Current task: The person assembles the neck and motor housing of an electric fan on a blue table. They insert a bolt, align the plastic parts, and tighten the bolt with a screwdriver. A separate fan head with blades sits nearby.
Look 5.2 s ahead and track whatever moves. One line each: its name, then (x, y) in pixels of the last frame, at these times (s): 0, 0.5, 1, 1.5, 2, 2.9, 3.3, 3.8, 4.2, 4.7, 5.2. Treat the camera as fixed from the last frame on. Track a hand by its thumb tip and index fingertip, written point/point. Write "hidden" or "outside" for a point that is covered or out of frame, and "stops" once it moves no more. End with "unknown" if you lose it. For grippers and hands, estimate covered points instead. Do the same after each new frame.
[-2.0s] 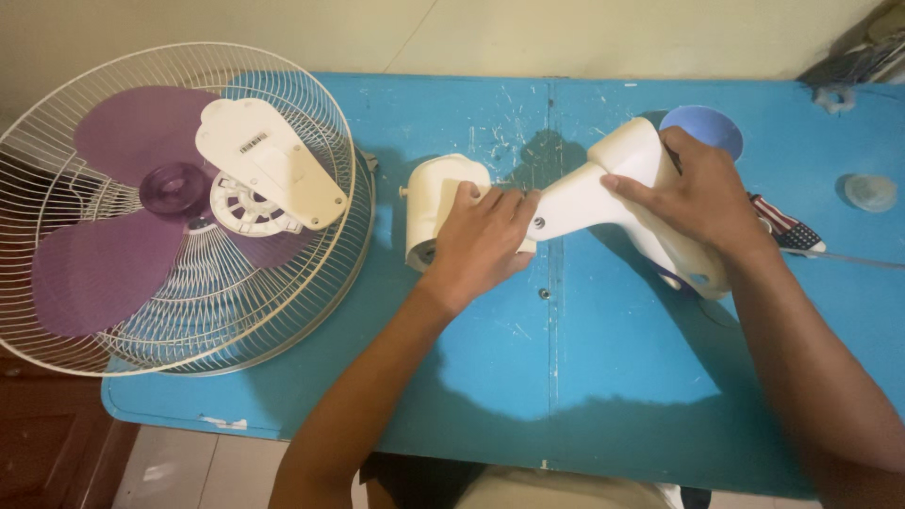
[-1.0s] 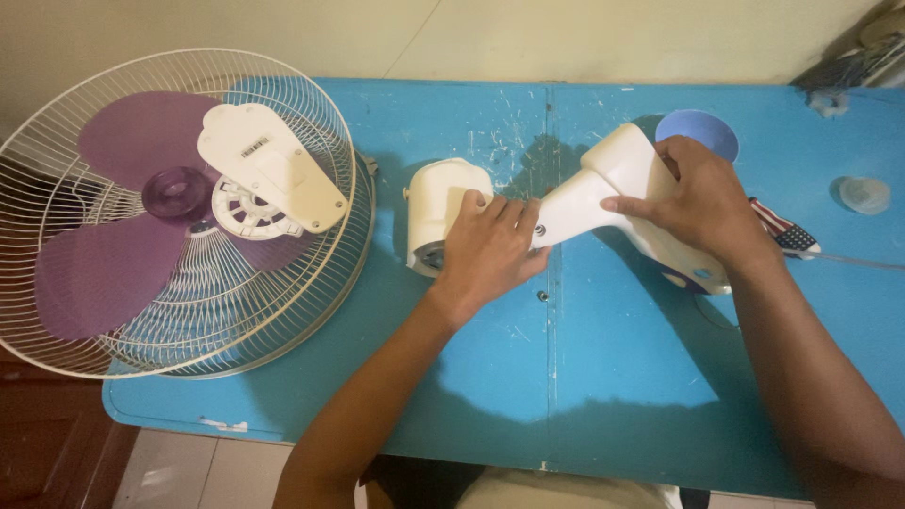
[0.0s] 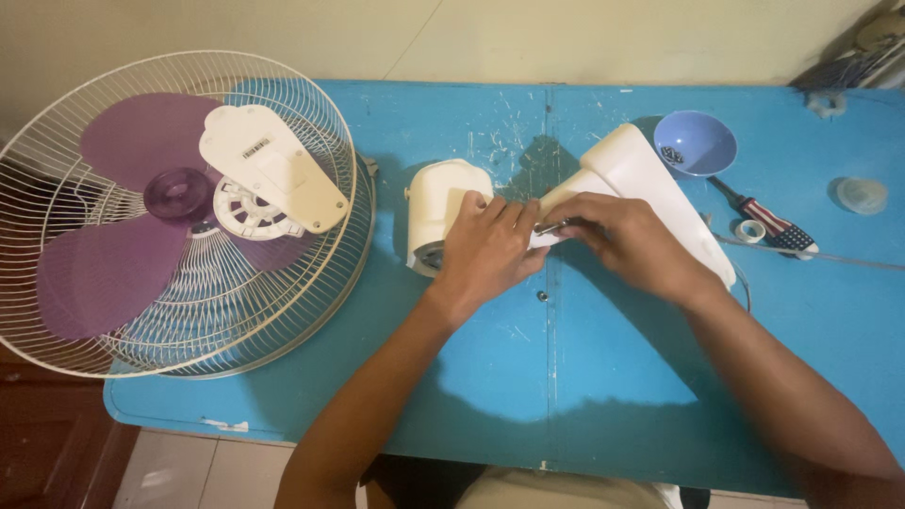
white fan neck and base: (636, 187) (636, 187) (636, 187) (636, 194) (641, 203) (640, 217) (641, 218) (644, 220) (642, 218) stops
right hand: (565, 237)/(555, 218) (558, 248)/(544, 234) (552, 248)/(541, 223) (547, 308)/(546, 290) (545, 291)/(546, 280) (548, 246)/(533, 229) (547, 259)/(533, 230) (550, 259)/(538, 228) (552, 253)/(540, 224) (556, 244)/(541, 220) (566, 227)/(543, 221)

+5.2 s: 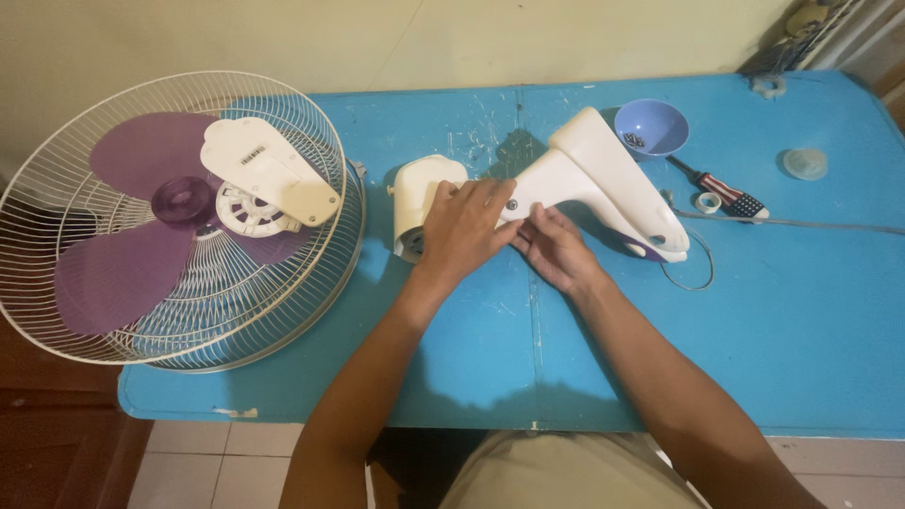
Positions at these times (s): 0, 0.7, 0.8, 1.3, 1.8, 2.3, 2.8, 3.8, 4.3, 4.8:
white fan neck and base: (598, 174) (595, 171) (595, 171) (594, 171) (595, 172) (595, 173) (600, 168) (603, 147) (613, 154) (555, 143)
cream fan motor housing: (421, 204) (420, 203) (420, 203) (421, 205) (420, 205) (423, 206) (423, 201) (458, 193) (464, 207) (422, 221)
flag-patterned screwdriver: (724, 192) (724, 192) (724, 192) (724, 192) (724, 192) (724, 192) (724, 192) (723, 130) (580, 17) (448, 94)
left hand: (520, 220)/(509, 179) (511, 204)/(507, 201) (501, 206)/(513, 197) (501, 212)/(518, 192) (512, 207)/(510, 184) (506, 215)/(514, 195) (511, 204)/(531, 183) (826, 143)/(835, 137) (604, 63)/outside (464, 109)/(441, 57)
right hand: (540, 204)/(519, 201) (536, 202)/(520, 206) (537, 200)/(520, 204) (536, 198)/(515, 196) (539, 204)/(518, 200) (536, 198)/(518, 198) (539, 197)/(519, 198) (567, 192)/(559, 194) (553, 182)/(542, 175) (505, 173)/(492, 175)

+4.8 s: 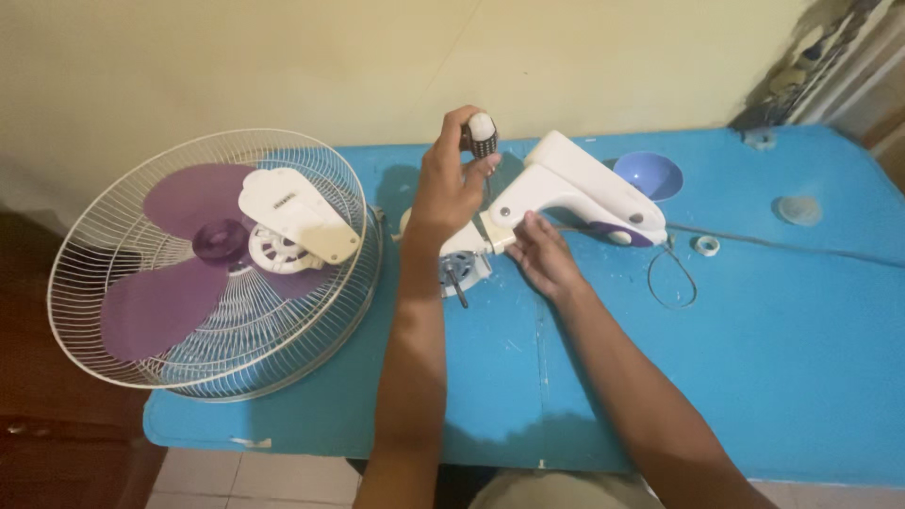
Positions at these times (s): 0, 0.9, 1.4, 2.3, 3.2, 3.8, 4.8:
cream fan motor housing: (452, 254) (428, 239) (421, 238) stops
flag-patterned screwdriver: (482, 141) (504, 155) (500, 150) (496, 140) (493, 149) (488, 142) (494, 141)
left hand: (498, 152)/(480, 111) (514, 170)/(502, 124) (512, 162)/(499, 118) (503, 152)/(499, 105) (505, 129)/(495, 106) (514, 136)/(497, 125) (520, 133)/(502, 117)
right hand: (529, 210)/(517, 213) (538, 205)/(512, 205) (555, 198)/(511, 205) (564, 194)/(512, 205) (555, 196)/(513, 205) stops

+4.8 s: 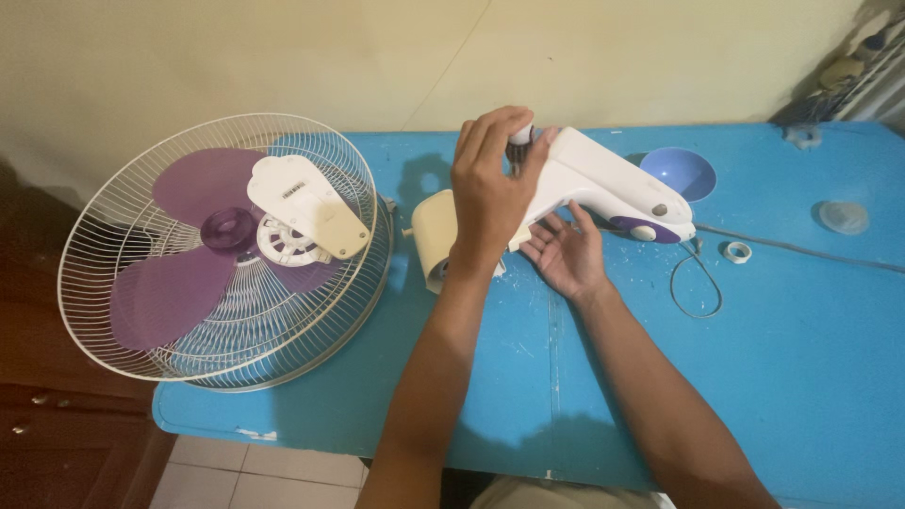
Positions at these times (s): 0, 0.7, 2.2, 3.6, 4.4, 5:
flag-patterned screwdriver: (519, 146) (509, 147) (514, 142) (526, 138) (537, 137) (526, 135)
left hand: (548, 135)/(528, 117) (539, 132)/(511, 130) (507, 123)/(514, 93) (543, 136)/(543, 112) (544, 133)/(553, 104) (538, 127)/(538, 101)

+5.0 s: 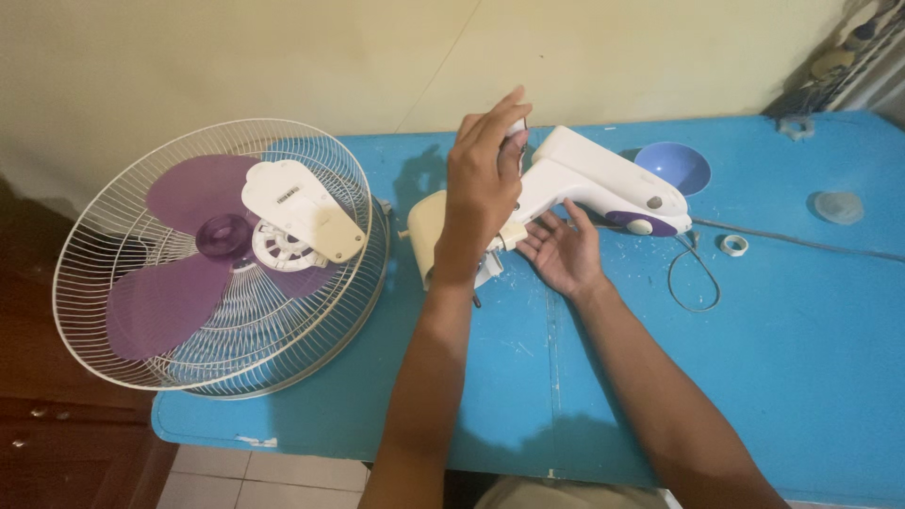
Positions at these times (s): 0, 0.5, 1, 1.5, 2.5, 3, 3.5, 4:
cream fan motor housing: (428, 235) (432, 237) (429, 235) (426, 235) (426, 238) (429, 238) (427, 238) (454, 239)
flag-patterned screwdriver: (516, 139) (513, 145) (509, 140) (523, 146) (503, 153) (509, 153) (541, 144) (644, 234)
left hand: (527, 130)/(527, 105) (543, 132)/(523, 119) (527, 131)/(519, 115) (526, 137)/(527, 111) (526, 135)/(513, 120) (542, 139)/(518, 126) (516, 140)/(526, 118) (608, 242)/(611, 229)

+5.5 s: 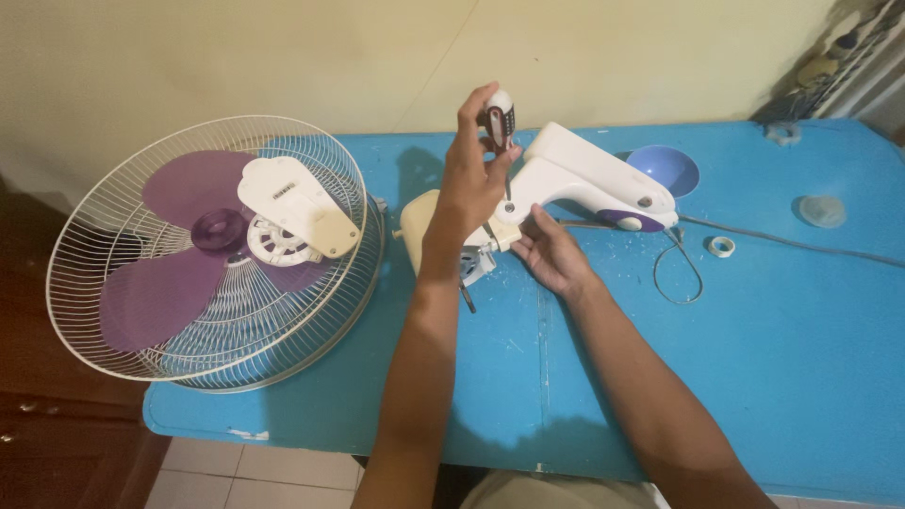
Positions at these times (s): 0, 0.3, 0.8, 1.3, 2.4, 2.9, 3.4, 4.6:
left hand: (518, 150)/(493, 85) (522, 156)/(499, 96) (527, 152)/(502, 105) (524, 149)/(497, 105) (520, 139)/(493, 113) (519, 140)/(501, 117) (517, 136)/(501, 120) (510, 220)/(499, 175)
right hand: (536, 205)/(516, 205) (536, 206)/(516, 204) (536, 207)/(518, 205) (536, 206)/(519, 205) (537, 207)/(518, 206) (538, 210)/(519, 208) (539, 209)/(517, 209) (493, 125)/(471, 107)

